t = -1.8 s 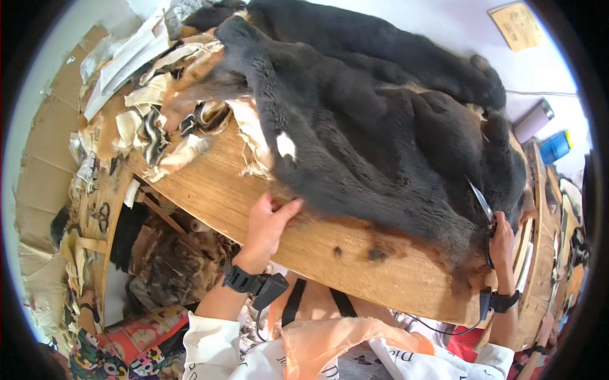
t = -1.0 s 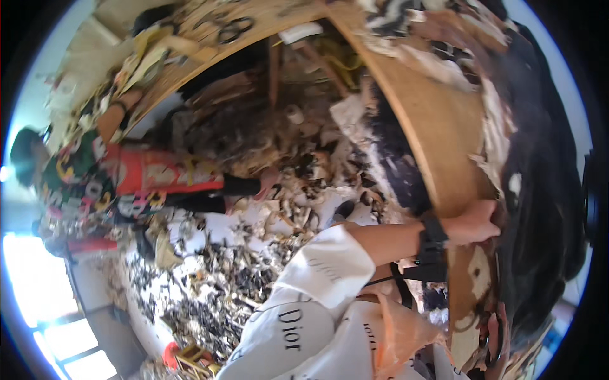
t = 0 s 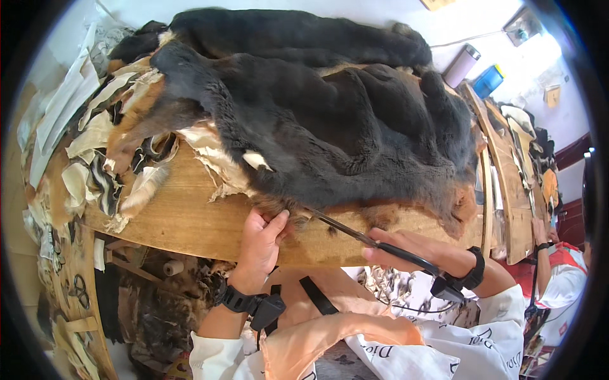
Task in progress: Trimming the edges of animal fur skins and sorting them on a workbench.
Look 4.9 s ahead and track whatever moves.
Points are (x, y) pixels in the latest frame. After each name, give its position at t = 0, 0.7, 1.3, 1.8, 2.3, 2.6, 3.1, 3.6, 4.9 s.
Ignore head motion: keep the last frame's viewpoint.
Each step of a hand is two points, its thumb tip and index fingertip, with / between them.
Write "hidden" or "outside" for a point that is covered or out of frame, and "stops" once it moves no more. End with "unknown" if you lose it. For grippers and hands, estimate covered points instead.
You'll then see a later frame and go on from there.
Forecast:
large black-handled scissors: (376, 243) (327, 230) (294, 221) (289, 206) (316, 207) (422, 122) (405, 118) (482, 157) (407, 215)
black fur pelt with tan edges: (328, 133) (315, 134) (313, 139) (301, 136) (312, 135) (300, 144) (295, 138) (361, 141) (344, 147)
left hand: (285, 213)/(280, 200) (272, 232)/(262, 204) (246, 255)/(236, 220) (217, 267)/(208, 228) (196, 269)/(194, 236) (168, 205)/(172, 197) (185, 141)/(191, 145) (257, 161)/(258, 157) (297, 218)/(292, 212)
right hand: (366, 251)/(382, 252) (318, 237)/(334, 251) (286, 219)/(304, 253) (273, 218)/(305, 219) (309, 219)/(329, 210) (422, 133)/(424, 115) (415, 132)/(410, 112) (487, 166)/(487, 156) (404, 231)/(412, 212)

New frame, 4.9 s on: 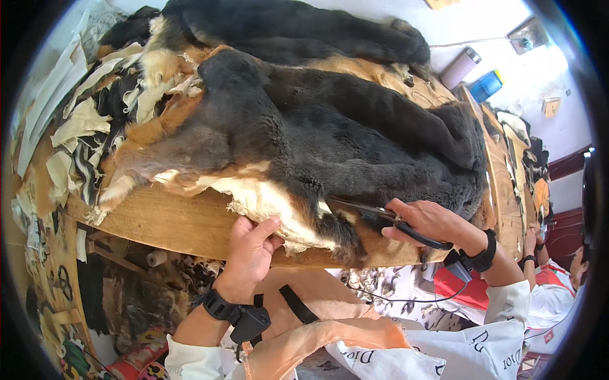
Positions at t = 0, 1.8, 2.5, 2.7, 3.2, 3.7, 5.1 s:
large black-handled scissors: (392, 217) (336, 200) (282, 177) (274, 180) (260, 183) (276, 195) (213, 197)
black fur pelt with tan edges: (328, 142) (307, 134) (274, 125) (268, 126) (280, 120) (258, 122) (217, 123)
cream and dark fur strip: (285, 214) (268, 219) (248, 241) (244, 243) (236, 242) (215, 222) (192, 234)
left hand: (274, 216)/(269, 208) (260, 237)/(253, 218) (247, 263)/(241, 241) (246, 273)/(240, 249) (249, 278)/(242, 254) (160, 186)/(167, 180) (159, 220)/(148, 209)
right hand: (387, 234)/(397, 214) (330, 201)/(349, 223) (281, 189)/(306, 180) (267, 190)/(295, 187) (253, 188)/(284, 197) (269, 206)/(295, 202) (203, 206)/(238, 203)

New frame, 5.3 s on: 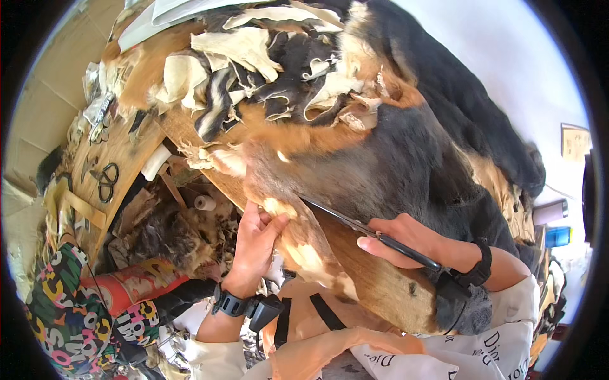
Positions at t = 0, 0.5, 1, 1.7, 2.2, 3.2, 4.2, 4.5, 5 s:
large black-handled scissors: (371, 233) (361, 224) (314, 215) (382, 209) (449, 258) (465, 230) (385, 375) (354, 373) (368, 362)
black fur pelt with tan edges: (423, 180) (413, 172) (408, 165) (425, 182) (425, 182) (457, 222) (490, 250) (495, 267) (497, 270)
cream and dark fur strip: (304, 247) (281, 220) (272, 243) (242, 73) outside hidden hidden hidden hidden
left hand: (285, 214)/(272, 188) (273, 200)/(271, 174) (261, 221)/(267, 200) (222, 191)/(221, 171) (225, 37)/(213, 15) (234, 186)/(230, 177) (361, 327)/(359, 316) (377, 323)/(373, 323) (375, 324)/(372, 324)
right hand: (361, 243)/(380, 241) (354, 233)/(366, 232) (308, 226)/(335, 228) (375, 223)/(386, 220) (439, 261)/(443, 266) (471, 243)/(476, 232) (378, 379)/(391, 368) (344, 377)/(355, 368) (360, 367)/(367, 353)

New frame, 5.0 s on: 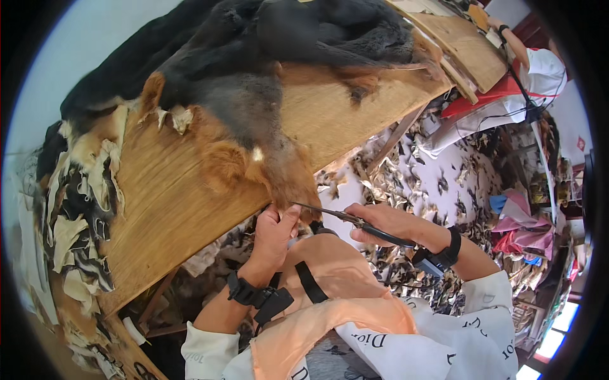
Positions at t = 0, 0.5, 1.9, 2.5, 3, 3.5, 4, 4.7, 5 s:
large black-handled scissors: (357, 222) (360, 230) (355, 218) (315, 196) (323, 193) (316, 181) (308, 161) (321, 150) (315, 146)
black fur pelt with tan edges: (271, 43) (268, 44) (270, 48) (275, 45) (289, 41) (280, 44) (269, 45) (266, 40) (259, 47)
left hand: (296, 205)/(298, 207) (298, 207)/(301, 212) (291, 185)/(298, 185) (288, 195)/(284, 186) (262, 197)/(259, 185) (238, 156)/(234, 158) (229, 146)/(226, 141) (226, 147)/(227, 141) (214, 142)/(210, 128)
right hand: (352, 236)/(350, 217) (352, 242)/(355, 234) (347, 225)/(355, 232) (317, 190)/(318, 222) (320, 193)/(326, 223) (311, 184)/(326, 206) (307, 157)/(319, 188) (306, 150)/(328, 172) (299, 150)/(320, 162)

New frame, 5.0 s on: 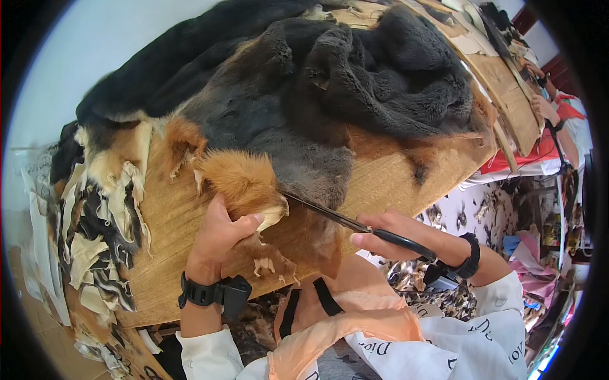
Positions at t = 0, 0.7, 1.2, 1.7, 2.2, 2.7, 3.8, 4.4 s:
large black-handled scissors: (366, 229) (367, 234) (382, 198) (398, 153) (423, 42) (441, 10) (445, 96) (384, 183)
black fur pelt with tan edges: (319, 95) (306, 95) (318, 95) (345, 84) (322, 95) (290, 70) (311, 140) (334, 129)
small tan fur scrap: (266, 228) (290, 244) (314, 287) hidden hidden hidden hidden hidden
left hand: (261, 213)/(254, 186) (288, 244)/(303, 211) (291, 291)/(302, 259) (189, 141)/(181, 132) (211, 134)/(191, 123) (70, 143)/(64, 127) (236, 258)/(240, 240) (297, 153)/(272, 132)
right hand: (352, 239)/(366, 239) (355, 250)/(369, 235) (365, 216)/(372, 207) (402, 163)/(403, 145) (421, 53)/(429, 37) (440, 16)/(444, 3) (427, 87)/(434, 90) (393, 179)/(385, 208)

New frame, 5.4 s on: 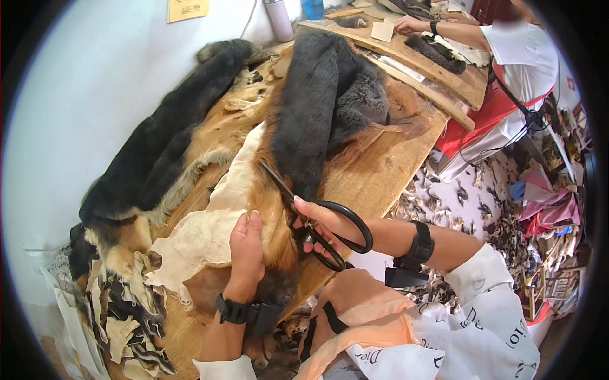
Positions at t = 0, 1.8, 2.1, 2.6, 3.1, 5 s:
large black-handled scissors: (301, 211) (319, 165) (302, 181) (305, 183) (299, 186) (353, 208)
black fur pelt with tan edges: (290, 161) (273, 180) (263, 185) (256, 201) (252, 207) (235, 233)
left hand: (257, 212)/(267, 209) (204, 219)/(212, 205) (207, 212)/(208, 195) (201, 209)/(198, 195) (200, 202)/(199, 195) (282, 291)/(287, 280)
right hand: (297, 198)/(302, 231) (330, 177)/(324, 153) (320, 201)/(308, 169) (322, 208)/(314, 173) (323, 215)/(304, 172) (344, 227)/(352, 202)

